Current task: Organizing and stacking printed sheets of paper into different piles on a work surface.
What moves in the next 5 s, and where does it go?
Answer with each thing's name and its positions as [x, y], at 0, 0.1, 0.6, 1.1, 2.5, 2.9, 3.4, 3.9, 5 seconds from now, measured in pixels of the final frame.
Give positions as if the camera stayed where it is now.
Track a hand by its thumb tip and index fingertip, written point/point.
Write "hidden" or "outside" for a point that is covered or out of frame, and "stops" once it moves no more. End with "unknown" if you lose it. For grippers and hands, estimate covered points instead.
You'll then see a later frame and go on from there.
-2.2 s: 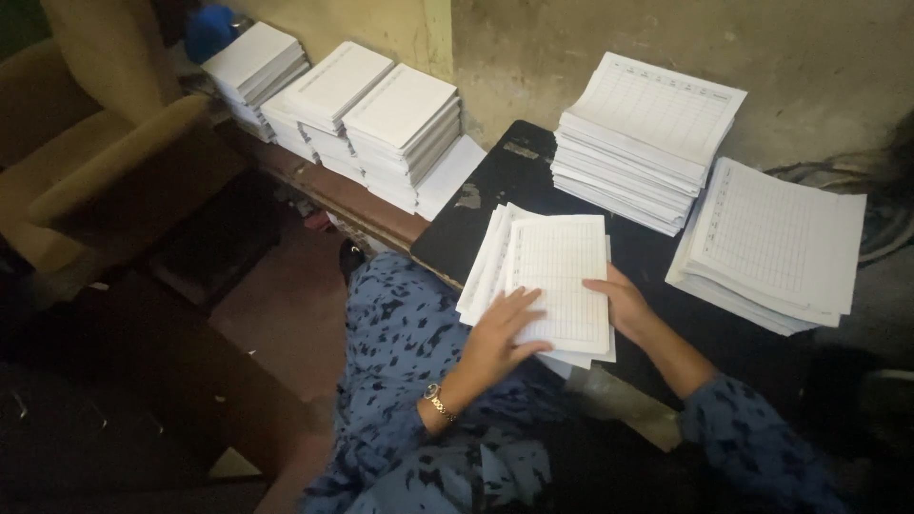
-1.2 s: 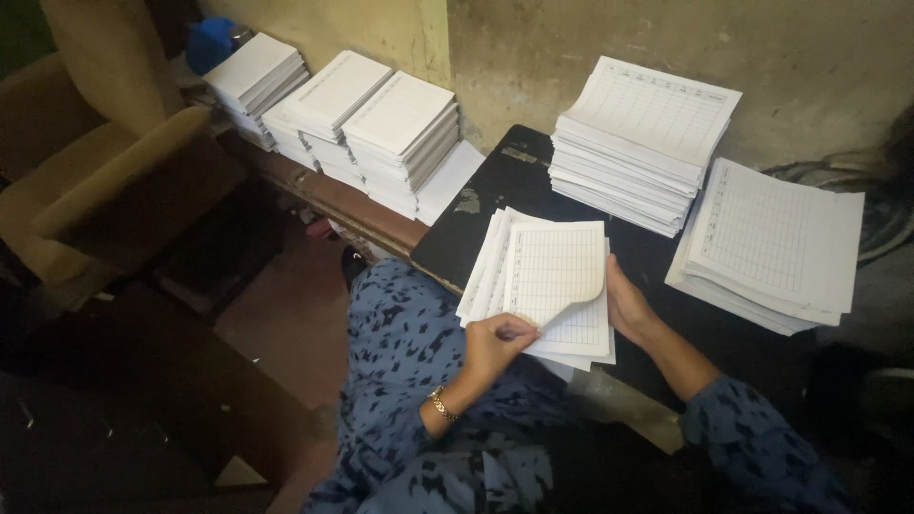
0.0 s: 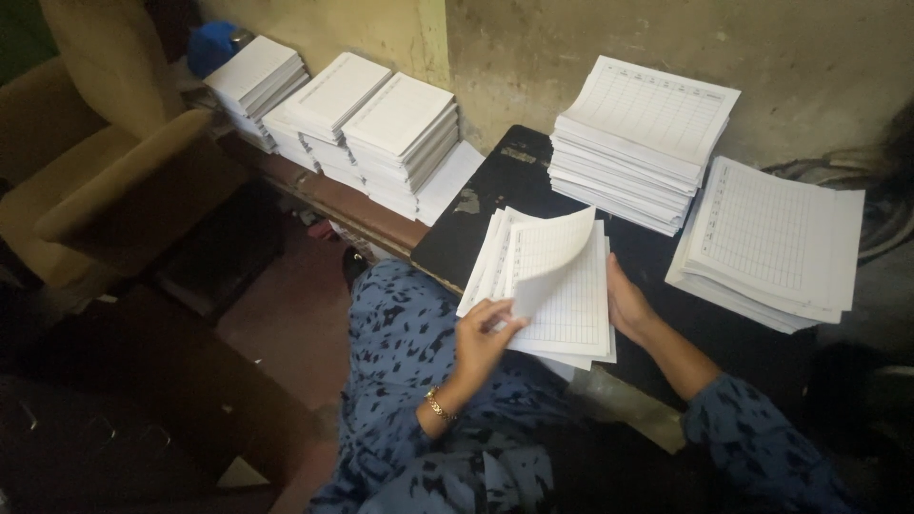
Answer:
printed ledger sheet: [551, 260] [550, 260] [551, 261] [558, 283] [515, 273] hidden hidden hidden hidden
printed ledger sheet: [574, 306] [574, 306] [575, 303] hidden [582, 269] [559, 284] [559, 270] [550, 257] [533, 283]
left hand: [528, 326]/[515, 305] [524, 322]/[518, 320] [538, 343]/[524, 336] [546, 351]/[537, 330] [518, 326]/[507, 281] [551, 353]/[552, 313] [534, 329]/[535, 324] [537, 330]/[521, 327] [527, 333]/[525, 298]
right hand: [612, 256]/[591, 257] [601, 266]/[594, 263] [582, 285]/[590, 266] [578, 294]/[586, 270] [614, 274]/[617, 246] [593, 269]/[593, 259] [609, 260]/[589, 258] [617, 253]/[591, 255] [649, 264]/[647, 246]

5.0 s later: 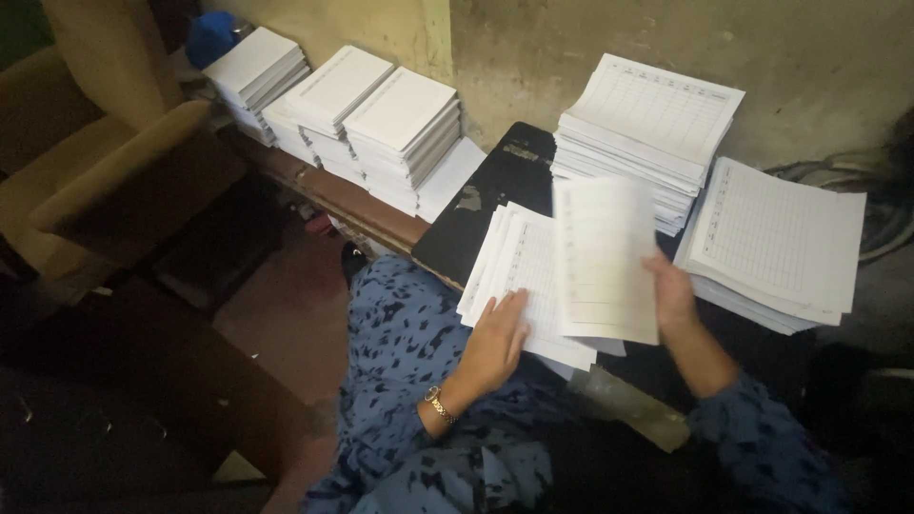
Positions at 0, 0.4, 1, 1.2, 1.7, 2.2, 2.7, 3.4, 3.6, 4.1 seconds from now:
printed ledger sheet: [606, 258] [563, 280] [560, 271] [560, 270] [558, 261] [561, 275] [561, 282] [560, 279] [561, 269] [536, 261]
left hand: [527, 327]/[525, 293] [549, 350]/[546, 312] [541, 333]/[544, 324] [537, 331]/[537, 326] [538, 328]/[527, 324] [548, 341]/[544, 335] [555, 353]/[549, 333] [543, 332]/[547, 325] [541, 332]/[554, 303] [510, 310]/[509, 331]
right hand: [648, 261]/[646, 242] [589, 275]/[589, 256] [610, 255]/[587, 257] [616, 256]/[586, 254] [614, 258]/[588, 259] [581, 286]/[587, 262] [587, 287]/[591, 268] [587, 285]/[590, 266] [588, 283]/[591, 264] [594, 275]/[591, 256]

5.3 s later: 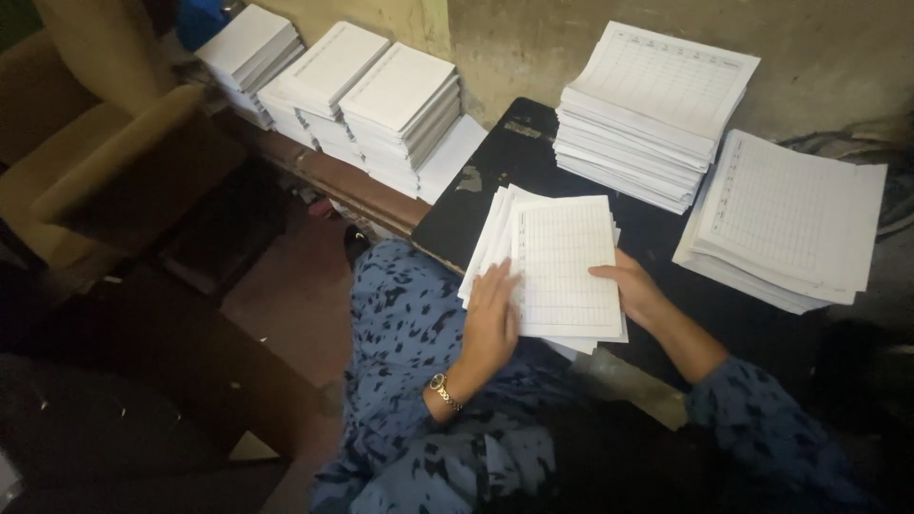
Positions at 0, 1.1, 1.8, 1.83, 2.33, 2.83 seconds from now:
printed ledger sheet: [567, 267] [558, 245] [559, 244] [557, 241] [552, 236] [510, 252]
printed ledger sheet: hidden hidden [583, 289] [583, 289] [613, 276] [649, 229]
left hand: [511, 305]/[521, 272] [535, 316]/[528, 312] [530, 312]/[522, 308] [531, 312]/[520, 308] [525, 296]/[541, 282] [491, 323]/[499, 283]
right hand: [589, 271]/[595, 243] [633, 237]/[595, 242] [629, 238]/[596, 243] [627, 239]/[596, 242] [621, 257]/[620, 237] [679, 201]/[684, 190]

